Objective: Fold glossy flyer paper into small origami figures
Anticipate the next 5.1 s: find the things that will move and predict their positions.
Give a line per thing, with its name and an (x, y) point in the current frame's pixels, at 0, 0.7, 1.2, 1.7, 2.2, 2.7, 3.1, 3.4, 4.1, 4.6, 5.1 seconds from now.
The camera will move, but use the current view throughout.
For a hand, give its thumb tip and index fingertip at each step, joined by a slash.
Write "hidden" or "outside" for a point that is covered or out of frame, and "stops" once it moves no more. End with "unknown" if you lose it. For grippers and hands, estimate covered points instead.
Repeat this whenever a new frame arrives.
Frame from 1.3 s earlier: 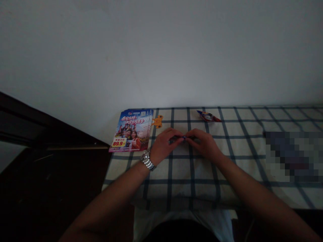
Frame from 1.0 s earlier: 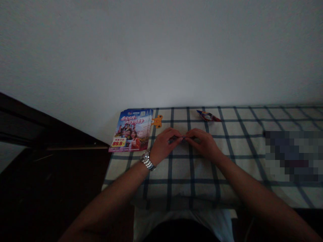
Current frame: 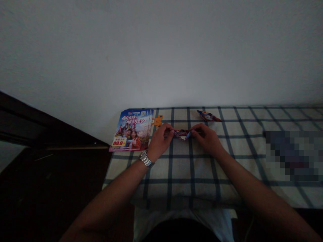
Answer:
left hand: (174, 131)/(174, 132) (177, 136)/(179, 135) (181, 144)/(181, 137) (182, 144)/(180, 137) (180, 141)/(181, 138) (181, 141)/(180, 138) (181, 140)/(181, 134) (182, 142)/(181, 136) (182, 140)/(181, 138) (182, 140)/(180, 139) (181, 138)/(179, 137)
right hand: (192, 132)/(192, 131) (193, 133)/(190, 128) (192, 140)/(186, 137) (189, 142)/(187, 137) (190, 141)/(191, 139) (189, 141)/(193, 141) (189, 140)/(190, 133) (186, 140)/(186, 137) (187, 139)/(187, 139) (187, 139)/(187, 139) (186, 143)/(185, 138)

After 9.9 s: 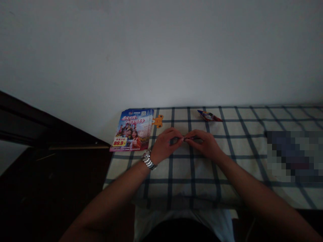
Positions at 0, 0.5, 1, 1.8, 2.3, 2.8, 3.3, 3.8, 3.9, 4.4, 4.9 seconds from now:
left hand: (182, 139)/(182, 140) (181, 139)/(181, 138) (182, 139)/(183, 139) (183, 140)/(182, 140) (182, 139)/(182, 139) (182, 140)/(183, 138) (183, 141)/(183, 141) (177, 134)/(178, 133) (177, 133)/(178, 133) (178, 134)/(178, 133) (181, 137)/(181, 134)
right hand: (187, 141)/(186, 140) (188, 140)/(186, 139) (187, 140)/(185, 139) (187, 141)/(185, 139) (188, 141)/(185, 137) (188, 140)/(185, 138) (188, 141)/(186, 142) (191, 135)/(192, 134) (191, 135)/(191, 133) (188, 140)/(186, 132) (188, 139)/(185, 134)

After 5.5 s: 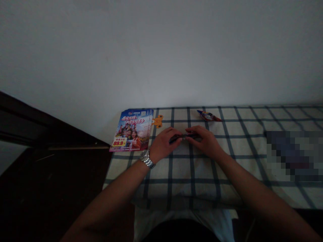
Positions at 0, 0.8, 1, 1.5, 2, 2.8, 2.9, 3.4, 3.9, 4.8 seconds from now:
right hand: (187, 139)/(185, 131) (188, 138)/(187, 138) (188, 138)/(187, 137) (188, 137)/(187, 135) (186, 142)/(185, 138) (189, 136)/(190, 135) (189, 136)/(189, 135) (187, 137)/(187, 134) stops

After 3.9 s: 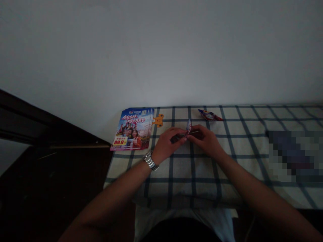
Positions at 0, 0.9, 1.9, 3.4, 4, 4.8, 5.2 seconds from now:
left hand: (186, 139)/(187, 133) (181, 137)/(183, 136) (180, 136)/(179, 137) (183, 141)/(185, 131) (183, 139)/(183, 130) (181, 137)/(179, 129) (183, 138)/(180, 128)

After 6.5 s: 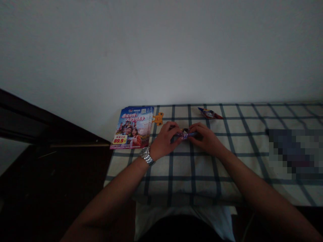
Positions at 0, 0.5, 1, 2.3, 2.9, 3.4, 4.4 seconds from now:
left hand: (182, 139)/(182, 134) (182, 136)/(182, 136) (181, 135)/(182, 138) (179, 131)/(177, 130) (178, 137)/(180, 136) (179, 135)/(180, 133) (180, 134)/(180, 132)
right hand: (190, 138)/(189, 136) (188, 143)/(186, 137) (188, 144)/(187, 139) (191, 140)/(185, 138) (191, 141)/(185, 141) (192, 141)/(185, 139) (189, 140)/(184, 137)

